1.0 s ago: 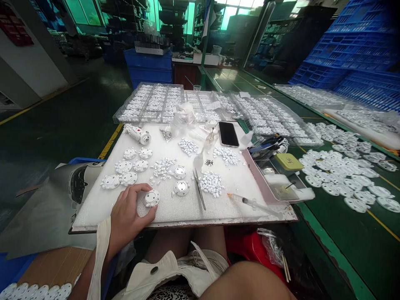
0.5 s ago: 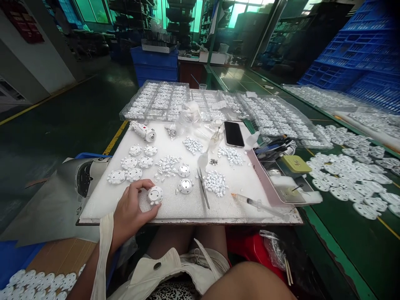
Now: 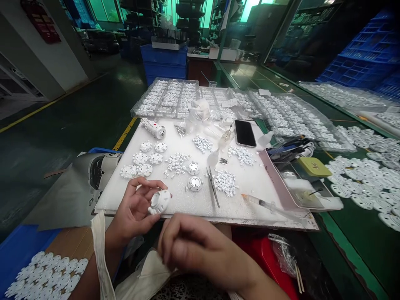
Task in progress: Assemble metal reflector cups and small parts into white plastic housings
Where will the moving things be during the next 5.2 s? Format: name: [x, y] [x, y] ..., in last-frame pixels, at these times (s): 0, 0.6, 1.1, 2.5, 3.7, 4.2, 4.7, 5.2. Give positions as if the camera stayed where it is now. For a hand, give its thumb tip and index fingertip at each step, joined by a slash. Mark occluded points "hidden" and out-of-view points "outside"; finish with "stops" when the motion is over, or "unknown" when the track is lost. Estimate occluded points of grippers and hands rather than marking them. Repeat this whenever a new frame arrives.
round white plastic housing with metal reflector cup: [161, 201] [177, 201] [187, 214] [187, 197] [180, 205] [176, 202] [179, 199] [174, 194]
left hand: [158, 210]/[148, 186] [176, 211]/[177, 192] [176, 194]/[179, 189] [184, 205]/[175, 198] [177, 208]/[168, 213] [175, 206]/[179, 200] [176, 199]/[184, 195] [174, 191]/[170, 187]
right hand: [179, 249]/[173, 250] [176, 208]/[175, 197] [187, 219]/[191, 208] [187, 203]/[190, 193] [183, 211]/[176, 205] [187, 206]/[176, 200] [188, 203]/[179, 197] [215, 160]/[227, 148]

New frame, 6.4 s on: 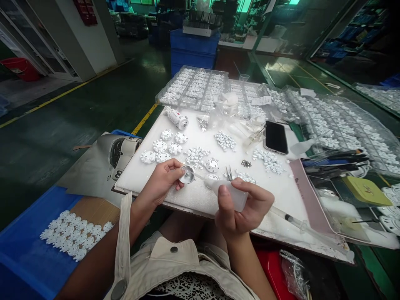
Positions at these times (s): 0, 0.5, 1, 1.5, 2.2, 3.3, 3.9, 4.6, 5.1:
translucent glue squeeze bottle: [230, 195] [226, 195] [226, 194] [225, 196] [229, 158] stops
thin dark-handled applicator brush: [259, 131] [259, 131] [259, 131] [259, 131] [259, 131] [292, 136] [200, 178] [289, 128] [288, 134]
right hand: [220, 187]/[233, 182] [216, 187]/[228, 182] [217, 187]/[229, 182] [214, 191]/[226, 188] [226, 158]/[237, 155] [318, 138]/[309, 137] [206, 185]/[200, 180] [309, 120]/[305, 120] [276, 132]/[296, 118]

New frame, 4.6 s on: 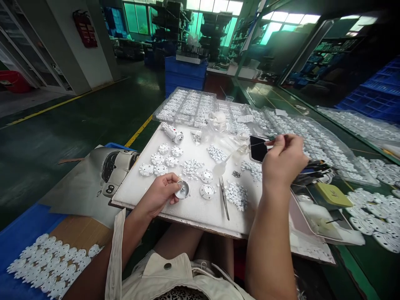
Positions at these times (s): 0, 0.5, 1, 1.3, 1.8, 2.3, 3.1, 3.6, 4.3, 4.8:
round white plastic housing with metal reflector cup: [181, 190] [183, 191] [195, 207] [211, 211] [245, 224] [242, 217] [242, 214] [229, 212] [206, 209] [202, 208]
thin dark-handled applicator brush: [267, 142] [267, 148] [243, 144] stops
left hand: [186, 184]/[179, 184] [186, 185]/[181, 185] [185, 207]/[196, 201] [200, 210]/[211, 204] [231, 196]/[234, 198] [224, 185]/[227, 194] [244, 213]/[242, 207] [230, 217]/[231, 209] [204, 212]/[215, 205] [201, 213]/[212, 204]
right hand: [280, 137]/[278, 137] [257, 146]/[270, 135] [205, 217]/[202, 206] [218, 217]/[217, 209] [247, 228]/[254, 221] [247, 220]/[246, 213] [242, 221]/[244, 212] [233, 218]/[233, 212] [214, 213]/[213, 205] [207, 220]/[210, 211]

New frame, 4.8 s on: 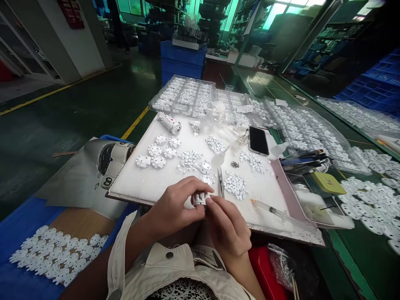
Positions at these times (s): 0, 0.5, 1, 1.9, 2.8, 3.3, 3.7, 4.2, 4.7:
round white plastic housing with metal reflector cup: [201, 198] [191, 192] [171, 184] [170, 177] stops
translucent glue squeeze bottle: [218, 160] [218, 160] [221, 159] [208, 192] [206, 188] [236, 171] [220, 156] [214, 156] [214, 156]
thin dark-handled applicator brush: [242, 134] [242, 134] [242, 134] [242, 134] [242, 134] [242, 134] [242, 134] [249, 135] [286, 130]
left hand: [200, 204]/[211, 194] [186, 194]/[194, 186] [176, 180]/[172, 175] [174, 173]/[170, 172] stops
right hand: [206, 209]/[210, 201] [215, 194]/[213, 186] [216, 157]/[221, 158] [202, 188]/[211, 186] [205, 184]/[211, 185] [241, 166]/[245, 167] [213, 156]/[229, 151] [244, 137]/[248, 133] [286, 126]/[274, 121]

